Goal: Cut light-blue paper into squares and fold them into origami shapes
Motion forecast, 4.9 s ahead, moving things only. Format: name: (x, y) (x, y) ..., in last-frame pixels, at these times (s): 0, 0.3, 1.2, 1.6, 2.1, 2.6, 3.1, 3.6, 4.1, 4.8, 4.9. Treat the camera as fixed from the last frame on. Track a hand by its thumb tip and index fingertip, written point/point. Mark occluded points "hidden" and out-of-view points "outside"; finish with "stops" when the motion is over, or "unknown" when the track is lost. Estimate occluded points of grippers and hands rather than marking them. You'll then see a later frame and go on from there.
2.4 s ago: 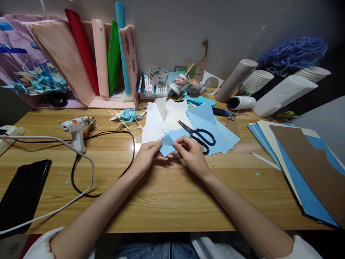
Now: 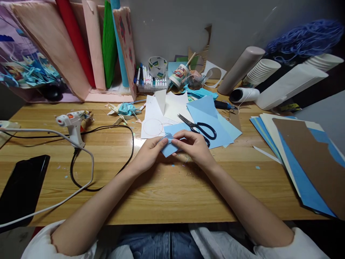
left hand: (170, 138)/(174, 147) (170, 138)/(175, 148) (169, 142)/(169, 146) (170, 143)/(167, 148) (171, 143)/(167, 147) (170, 141)/(169, 146) (171, 141)/(166, 148) (170, 140)/(164, 148) (170, 141)/(169, 144) (172, 147)/(167, 137) (174, 149)/(169, 138)

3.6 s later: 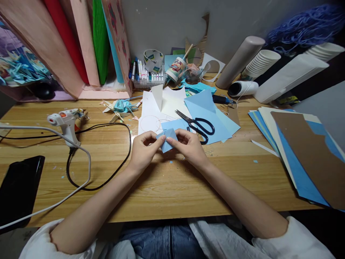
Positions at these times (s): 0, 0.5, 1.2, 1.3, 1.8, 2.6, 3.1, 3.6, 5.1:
left hand: (167, 137)/(162, 145) (167, 138)/(166, 141) (169, 143)/(165, 134) (171, 146)/(166, 135) (169, 140)/(169, 142) (165, 134)/(167, 141) (167, 135)/(168, 140) (168, 138)/(169, 141) (165, 136)/(164, 137)
right hand: (168, 139)/(168, 141) (166, 142)/(169, 145) (169, 138)/(170, 138) (168, 139)/(169, 136) (172, 137)/(166, 126) (175, 139)/(163, 132) (173, 137)/(165, 132) (169, 137)/(170, 137) (168, 138)/(169, 141)

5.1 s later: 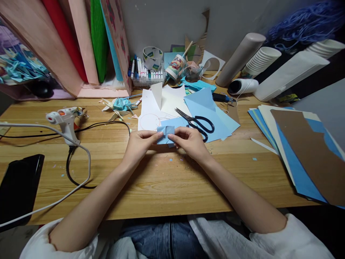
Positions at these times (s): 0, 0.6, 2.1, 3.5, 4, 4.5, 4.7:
small light-blue origami paper: (165, 135) (166, 136) (169, 145) (163, 138) (164, 132) stops
left hand: (165, 134)/(163, 135) (165, 134)/(162, 136) (166, 141)/(164, 146) (164, 135)/(167, 139) (167, 136)/(170, 139) stops
right hand: (168, 136)/(169, 139) (168, 137)/(169, 140) (170, 137)/(169, 141) (171, 142)/(165, 140) (170, 137)/(169, 138) (171, 137)/(172, 139) (170, 135)/(176, 131)

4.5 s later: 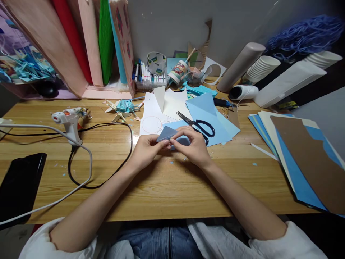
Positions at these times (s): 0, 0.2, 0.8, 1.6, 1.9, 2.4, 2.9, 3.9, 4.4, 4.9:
small light-blue origami paper: (167, 135) (166, 133) (168, 136) (167, 136) (168, 141) (169, 144) (169, 144) (168, 142) stops
right hand: (173, 140)/(174, 141) (172, 138)/(177, 134) (171, 141)/(182, 134) (171, 138)/(172, 135) (174, 138)/(168, 135) (178, 142)/(170, 140) (178, 143)/(171, 141) (172, 141)/(171, 137) (172, 142)/(171, 137) (173, 138)/(172, 139)

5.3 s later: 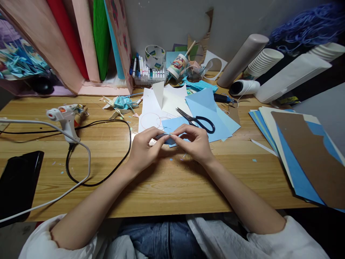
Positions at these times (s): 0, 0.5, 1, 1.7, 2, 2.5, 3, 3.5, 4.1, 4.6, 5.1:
small light-blue origami paper: (168, 139) (170, 140) (168, 135) (166, 133) (169, 136) (170, 138) (166, 135) (163, 132) (165, 136) (162, 133) (170, 142)
left hand: (167, 137)/(168, 140) (167, 140)/(173, 139) (172, 139)/(170, 137) (162, 134)/(163, 138) (163, 137)/(164, 141) (163, 136)/(167, 138) (162, 128)/(168, 133) (161, 126)/(170, 129) (166, 138)/(169, 128) (158, 128)/(163, 127) (164, 132)/(169, 130)
right hand: (172, 137)/(171, 137) (174, 138)/(171, 139) (176, 132)/(172, 131) (173, 130)/(173, 131) (167, 139)/(166, 125) (169, 138)/(168, 136) (172, 134)/(171, 133) (172, 139)/(166, 129) (174, 141)/(166, 137) (169, 138)/(172, 132) (173, 131)/(180, 135)

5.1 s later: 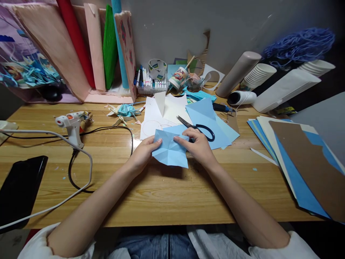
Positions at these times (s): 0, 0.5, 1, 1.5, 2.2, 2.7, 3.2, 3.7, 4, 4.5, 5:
small light-blue origami paper: (171, 149) (173, 153) (173, 152) (170, 154) (169, 155) (167, 158) (168, 158) (166, 159) stops
left hand: (166, 139)/(170, 138) (167, 138)/(169, 147) (166, 137)/(168, 146) (165, 137)/(163, 148) (162, 135)/(162, 145) (160, 137)/(157, 149) (160, 137)/(153, 149) (164, 138)/(153, 151) (162, 138)/(158, 150) (160, 137)/(159, 147) (159, 137)/(161, 147)
right hand: (174, 139)/(181, 143) (173, 142)/(167, 136) (171, 142)/(168, 140) (173, 145)/(164, 135) (175, 146)/(164, 135) (174, 148)/(162, 139) (173, 149)/(161, 140) (172, 150)/(159, 141) (172, 150)/(159, 141) (173, 149)/(161, 139) (170, 150)/(161, 142)

